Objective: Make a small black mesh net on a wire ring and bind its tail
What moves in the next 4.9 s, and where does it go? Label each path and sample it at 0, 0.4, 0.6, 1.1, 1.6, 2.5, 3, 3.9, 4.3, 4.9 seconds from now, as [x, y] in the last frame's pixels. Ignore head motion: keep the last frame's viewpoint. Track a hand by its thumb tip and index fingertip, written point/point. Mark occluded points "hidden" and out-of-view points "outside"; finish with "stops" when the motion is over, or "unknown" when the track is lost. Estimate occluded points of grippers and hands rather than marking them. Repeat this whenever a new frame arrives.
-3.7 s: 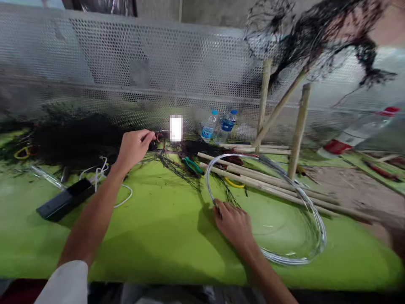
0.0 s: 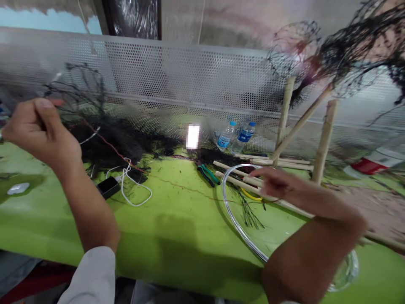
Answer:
black mesh net on wire ring: [85, 101] [160, 149] [169, 151] [177, 186] [178, 165] [192, 173] [188, 191] [184, 185] [189, 181] [202, 186]
reddish-orange binding string: [155, 177] [181, 215] [180, 209] [189, 214] [183, 185] [215, 203] [216, 206] [216, 191] [224, 204] [224, 200]
left hand: [33, 101]/[62, 102] [139, 117]/[146, 122] [151, 121]/[159, 127] [177, 143]/[178, 153] [171, 141]/[170, 146] [182, 154]/[176, 152] [184, 170]/[192, 153] [179, 161]/[187, 159] [183, 155]/[182, 155] [190, 166]/[186, 160]

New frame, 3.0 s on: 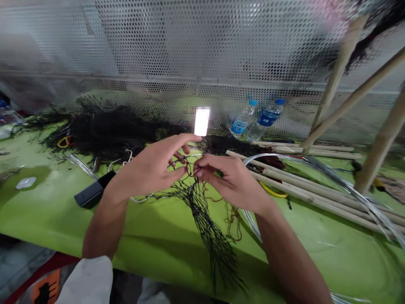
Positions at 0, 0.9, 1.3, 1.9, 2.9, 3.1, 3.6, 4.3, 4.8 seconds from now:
black mesh net on wire ring: [193, 196] [188, 189] [194, 184] [211, 193] [216, 193] [214, 189] [196, 190] [202, 193] [203, 192]
reddish-orange binding string: [231, 220] [233, 204] [245, 221] [245, 216] [229, 180] [217, 173] [237, 206] stops
left hand: [187, 168]/[199, 145] [180, 157]/[191, 154] [185, 150]/[184, 149] [194, 164]/[190, 156] [196, 170]/[198, 165] [197, 167]/[208, 161] [192, 160]/[208, 153] [198, 170]/[208, 164] [200, 167]/[212, 169]
right hand: [197, 169]/[197, 176] [226, 173]/[220, 177] [195, 178]/[194, 174] [212, 159]/[213, 166] [220, 158]/[220, 166] [217, 164]/[219, 173] [227, 172]/[236, 180] [219, 162]/[214, 169] [212, 164]/[211, 172]

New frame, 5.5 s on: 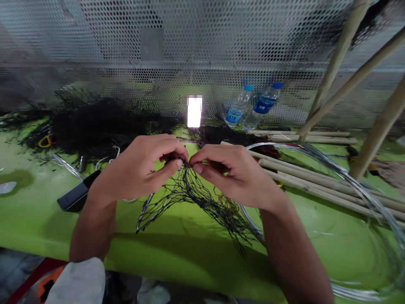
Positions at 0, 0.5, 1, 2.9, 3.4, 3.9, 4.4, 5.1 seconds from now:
black mesh net on wire ring: [185, 188] [170, 190] [172, 185] [150, 178] [162, 182] [164, 184] [163, 187] [169, 187]
reddish-orange binding string: [228, 203] [180, 161] [178, 154] [192, 163] [170, 168] [186, 168] [194, 180] [196, 178]
left hand: [180, 159]/[184, 164] [176, 158]/[178, 161] [177, 154]/[177, 158] [149, 146]/[151, 153] [165, 151]/[162, 161] [170, 153]/[165, 164] [168, 156]/[165, 166] [171, 171]/[168, 170]
right hand: [193, 166]/[190, 172] [182, 170]/[183, 172] [180, 159]/[180, 160] unknown

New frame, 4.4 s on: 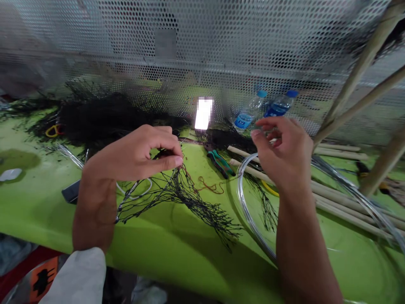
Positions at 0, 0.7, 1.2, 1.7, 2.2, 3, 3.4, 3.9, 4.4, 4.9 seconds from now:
black mesh net on wire ring: [175, 189] [180, 190] [184, 187] [182, 182] [183, 183] [187, 181] [188, 183] [193, 183] [200, 181] [201, 182]
left hand: [182, 157]/[177, 167] [183, 173]/[180, 171] [181, 166]/[182, 170] [174, 158]/[184, 159] [182, 157]/[186, 159] [177, 154]/[193, 145] [185, 149]/[194, 136] [192, 168]/[183, 154] [184, 167]/[185, 158] [193, 159]/[206, 151]
right hand: [246, 138]/[248, 132] [187, 185]/[189, 182] [193, 175]/[192, 181] [201, 160]/[200, 152] [192, 161]/[190, 142] [197, 175]/[188, 139] [196, 170]/[193, 135] [203, 168]/[196, 143] [210, 165]/[203, 149] [208, 165]/[205, 154]

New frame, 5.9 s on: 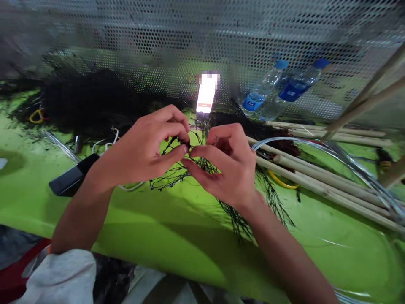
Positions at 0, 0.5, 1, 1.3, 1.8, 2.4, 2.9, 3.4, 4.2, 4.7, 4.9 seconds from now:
black mesh net on wire ring: [180, 169] [179, 169] [189, 166] [181, 169] [179, 168] [177, 172] [177, 172] [183, 170] stops
reddish-orange binding string: [188, 150] [187, 152] [204, 147] [185, 148] [186, 146] [179, 147] [184, 157] [190, 153] [189, 154] [188, 152] [186, 151]
left hand: [185, 147]/[188, 149] [185, 151]/[182, 155] [182, 144]/[180, 149] [181, 147]/[183, 148] [183, 144]/[181, 151] [177, 152]/[178, 155] [181, 150]/[185, 148] [189, 150]/[188, 152] [188, 154]/[185, 157] [185, 149]/[184, 152] [183, 149]/[182, 152]
right hand: [188, 156]/[190, 155] [198, 156]/[184, 153] [205, 148]/[207, 154] [189, 153]/[184, 152] [191, 150]/[184, 148] [187, 156]/[185, 152] [190, 155]/[186, 158] [195, 152]/[189, 153] [195, 152]/[189, 154] [190, 151]/[188, 157] [190, 149]/[187, 156]

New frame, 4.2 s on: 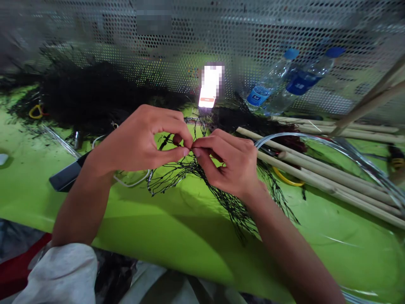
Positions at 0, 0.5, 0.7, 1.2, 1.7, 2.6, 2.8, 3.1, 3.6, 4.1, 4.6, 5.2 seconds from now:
black mesh net on wire ring: [185, 168] [184, 166] [183, 166] [182, 167] [178, 177] [180, 169] [180, 169] [180, 171] [179, 171] [180, 174] [178, 171] [175, 172]
reddish-orange binding string: [192, 149] [190, 147] [189, 146] [189, 144] [182, 154] [186, 145] [186, 146] [186, 148] [187, 145] [188, 147] [188, 149] [184, 151]
left hand: [190, 149]/[187, 153] [188, 144]/[186, 147] [186, 144]/[184, 147] [187, 144]/[183, 148] [180, 151]/[182, 157] [183, 139]/[183, 146] [185, 138]/[184, 144] [186, 138]/[185, 144] [182, 140]/[187, 142] [184, 149]/[182, 149] [182, 140]/[183, 148] [182, 146]/[181, 152]
right hand: [198, 146]/[191, 149] [193, 146]/[190, 152] [192, 144]/[189, 152] [188, 143]/[186, 147] [179, 154]/[180, 155] [186, 145]/[185, 147] [187, 146]/[182, 150] [182, 149]/[184, 150] [185, 146]/[188, 148] [184, 145]/[187, 151] [198, 149]/[189, 152] [185, 152]/[183, 154]

